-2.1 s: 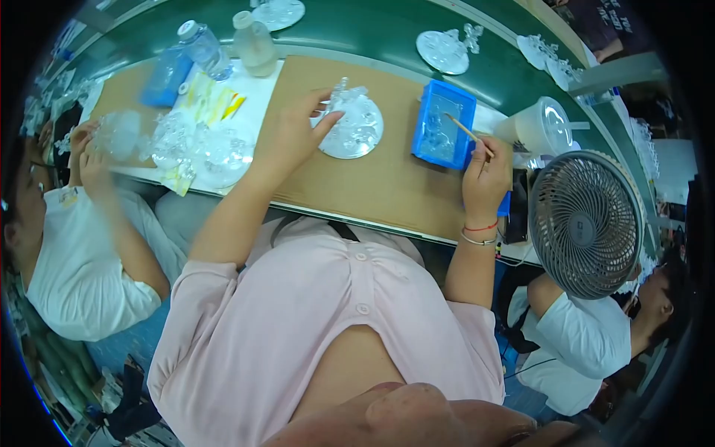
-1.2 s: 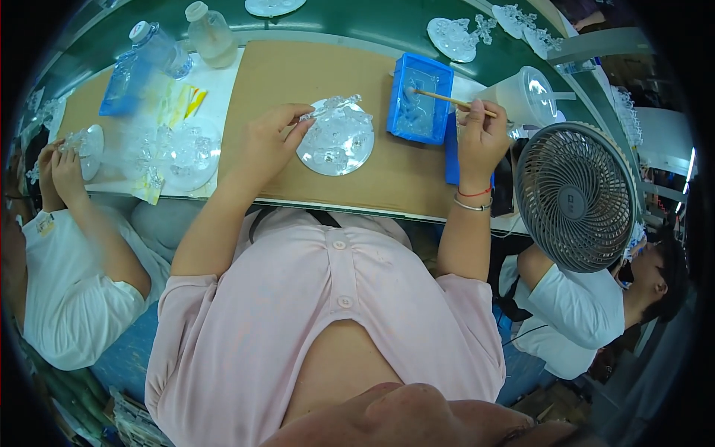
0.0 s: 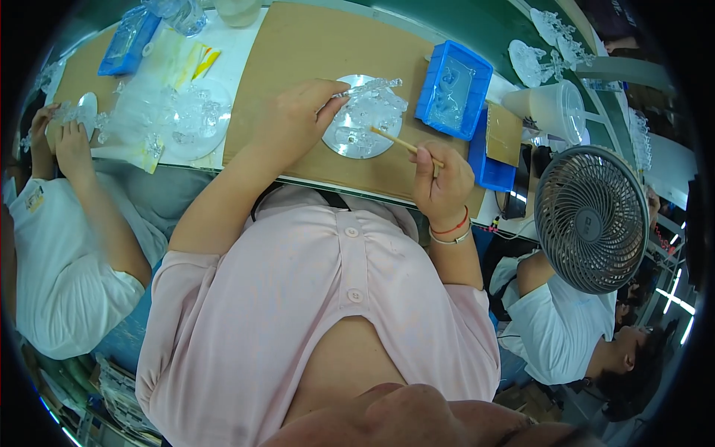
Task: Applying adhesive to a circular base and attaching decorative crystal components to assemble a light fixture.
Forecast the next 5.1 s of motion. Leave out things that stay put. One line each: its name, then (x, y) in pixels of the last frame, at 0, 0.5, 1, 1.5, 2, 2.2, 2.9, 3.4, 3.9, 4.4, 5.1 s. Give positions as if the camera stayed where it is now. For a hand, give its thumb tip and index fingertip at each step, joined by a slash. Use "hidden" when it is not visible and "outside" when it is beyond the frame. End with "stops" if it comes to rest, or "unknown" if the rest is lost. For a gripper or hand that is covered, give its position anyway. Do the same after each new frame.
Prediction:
wooden glue stick: (407, 146) (408, 146) (383, 132) (358, 131) (405, 122) (401, 126) (438, 139) (429, 144) (422, 169) (389, 162) (481, 152)
left hand: (343, 100)/(342, 90) (345, 103)/(344, 92) (349, 104)/(350, 95) (350, 105)/(353, 93) (342, 105)/(351, 90) (346, 103)/(351, 91) (345, 99)/(349, 90) (341, 96)/(343, 86) (334, 99)/(334, 89) (325, 104)/(322, 94) (316, 96)/(307, 84)
right hand: (418, 147)/(423, 146) (434, 155)/(434, 151) (406, 133)/(405, 131) (364, 169)/(364, 162) (418, 126)/(419, 122) (416, 138)/(416, 134) (455, 141)/(452, 139) (441, 166)/(443, 163) (439, 188)/(440, 186) (406, 191)/(405, 189) (497, 178)/(496, 171)

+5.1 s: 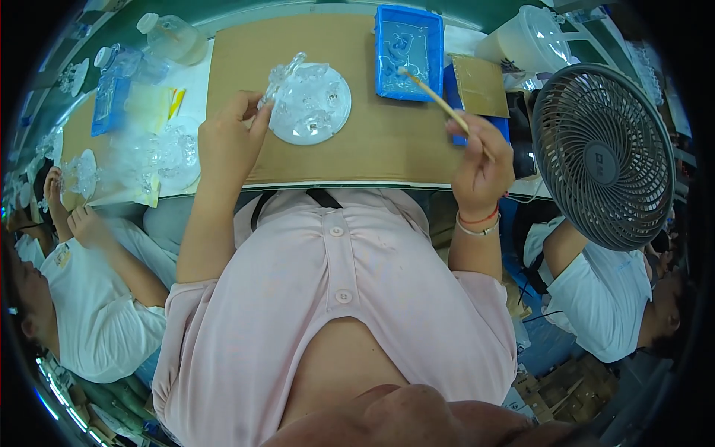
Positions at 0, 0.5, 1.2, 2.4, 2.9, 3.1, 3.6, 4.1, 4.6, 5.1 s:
wooden glue stick: (445, 107) (436, 96) (396, 121) (389, 135) (361, 152) (382, 149) (378, 154) (443, 108) (423, 130) (375, 137)
crystal ornament on round base: (308, 103) (314, 113) (320, 114) (312, 115) (314, 112) (315, 111) (316, 109) (303, 102) (308, 105) (310, 105)
left hand: (267, 103)/(255, 95) (285, 145)/(291, 78) (282, 142)/(293, 82) (307, 146)/(286, 91) (323, 140)/(291, 90) (329, 137)/(292, 87) (309, 127)/(276, 69) (281, 114)/(272, 99) (281, 118)/(272, 95) (289, 125)/(284, 99)
right hand: (472, 132)/(469, 124) (458, 114)/(459, 104) (411, 126)/(411, 122) (411, 144)/(410, 141) (385, 171)/(385, 169) (406, 163)/(406, 162) (401, 166)/(402, 164) (466, 128)/(464, 121) (456, 143)/(451, 136) (392, 145)/(394, 140)

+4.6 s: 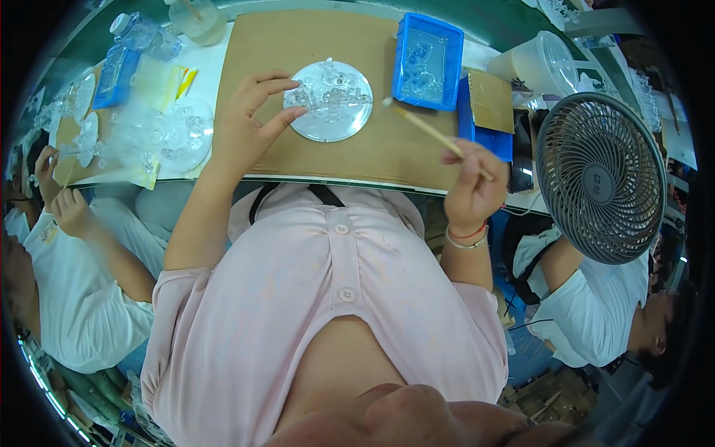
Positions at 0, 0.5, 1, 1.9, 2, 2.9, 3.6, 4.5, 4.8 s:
wooden glue stick: (439, 137) (391, 139) (397, 144) (405, 128) (406, 130) (379, 166) (367, 176) (444, 143) (456, 147)
crystal ornament on round base: (328, 101) (330, 101) (331, 103) (330, 116) (330, 116) (337, 119) (340, 122) (338, 56) outside
left hand: (299, 110)/(293, 85) (306, 118)/(304, 91) (306, 117)/(305, 85) (308, 127)/(309, 114) (309, 128)/(310, 115) (327, 137)/(323, 129) (333, 141)/(329, 132) (329, 49)/(324, 44) outside
right hand: (469, 153)/(464, 146) (407, 149)/(409, 144) (417, 150)/(420, 146) (422, 140)/(422, 139) (423, 137)/(424, 136) (409, 183)/(409, 184) (392, 195)/(394, 193) (476, 181)/(477, 164) (489, 203)/(491, 179)

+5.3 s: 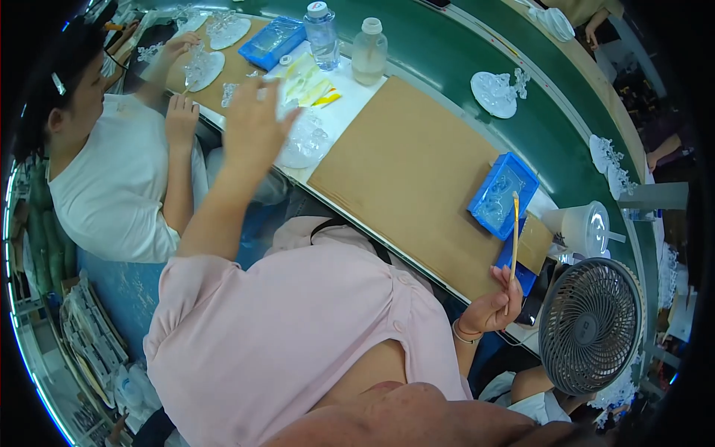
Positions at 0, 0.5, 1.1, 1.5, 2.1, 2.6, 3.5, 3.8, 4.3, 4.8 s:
wooden glue stick: (515, 240) (517, 258) (514, 219) (516, 206) (519, 243) (452, 235) (445, 231) (427, 224) (407, 213) (440, 200)
crystal ornament on round base: (299, 137) (356, 148) (420, 163) (422, 191) (420, 191) (419, 198) stops
left hand: (296, 110)/(280, 82) (349, 103)/(346, 84) (409, 131)/(416, 120) (415, 158)/(421, 152) (417, 161)/(425, 151) (413, 171)/(420, 160) (413, 177)/(417, 168) stops
right hand: (502, 303)/(515, 282) (525, 301)/(533, 281) (525, 226)/(524, 224) (530, 218)/(529, 215) (546, 267)/(540, 262) (464, 243)/(465, 243) (465, 244)/(464, 241) (448, 251)/(446, 246) (408, 256)/(405, 242) (453, 209)/(452, 203)

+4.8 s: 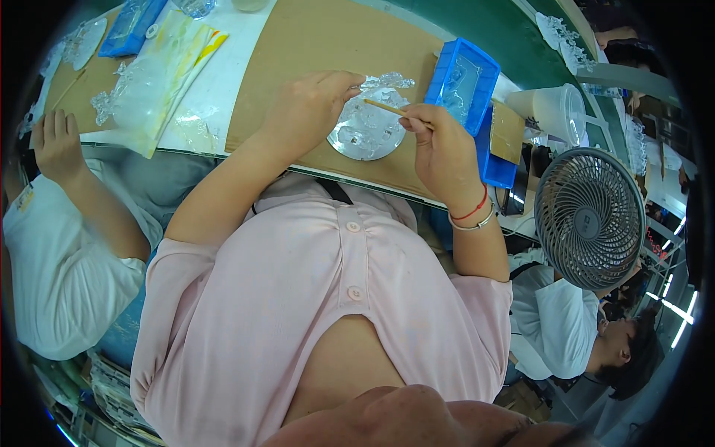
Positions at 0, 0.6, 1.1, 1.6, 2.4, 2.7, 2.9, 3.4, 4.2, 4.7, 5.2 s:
wooden glue stick: (395, 112) (416, 132) (448, 125) (446, 137) (423, 169) (405, 168) (403, 169) (504, 150) (436, 152) (435, 153) (427, 163)
crystal ornament on round base: hidden hidden hidden hidden (317, 31) (246, 51) stops
left hand: (355, 93)/(356, 82) (351, 89)/(356, 80) (347, 90)/(354, 78) outside (310, 24)/(303, 6) (241, 47)/(221, 32) (344, 92)/(362, 56) (348, 83)/(358, 59) (341, 91)/(350, 68) (343, 88)/(359, 65) (347, 88)/(361, 66)
right hand: (414, 119)/(411, 112) (436, 141)/(434, 136) (472, 126)/(463, 124) (461, 148)/(458, 143) (443, 193)/(443, 189) (423, 194)/(423, 189) (421, 195)/(422, 190) (526, 184)/(523, 168) (455, 169)/(450, 160) (453, 164)/(450, 157) (441, 178)/(439, 172)

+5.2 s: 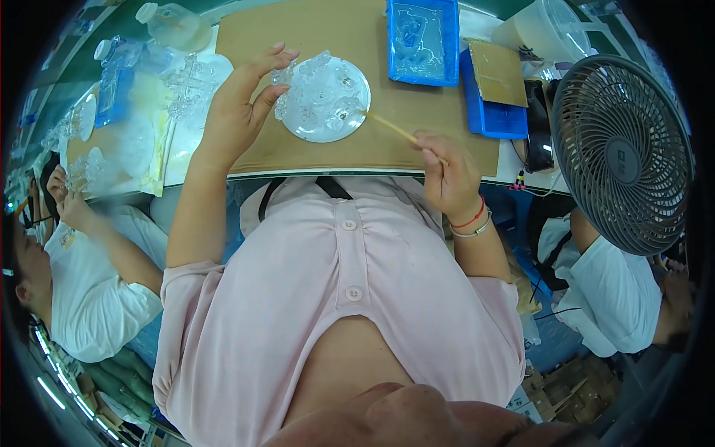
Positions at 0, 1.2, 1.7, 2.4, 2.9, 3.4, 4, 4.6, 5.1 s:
wooden glue stick: (401, 133) (365, 153) (382, 149) (388, 137) (453, 75) (403, 141) (396, 125) (385, 136) (384, 151)
crystal ornament on round base: (324, 99) (321, 104) (324, 101) (324, 99) (332, 95) (332, 94) (332, 96) (335, 98) (340, 103)
left hand: (287, 86)/(287, 61) (299, 101)/(289, 84) (304, 99)/(291, 81) (302, 119)/(292, 86) (321, 119)/(310, 107) (319, 122)/(306, 111) (326, 125)/(311, 116) (310, 113)/(312, 93) (331, 125)/(328, 111)
right hand: (424, 146)/(419, 140) (399, 178)/(395, 172) (418, 173)/(414, 166) (421, 163)/(421, 158) (483, 89)/(478, 82) (435, 159)/(431, 151) (428, 137)/(424, 133) (421, 153)/(416, 147) (406, 169)/(400, 163)

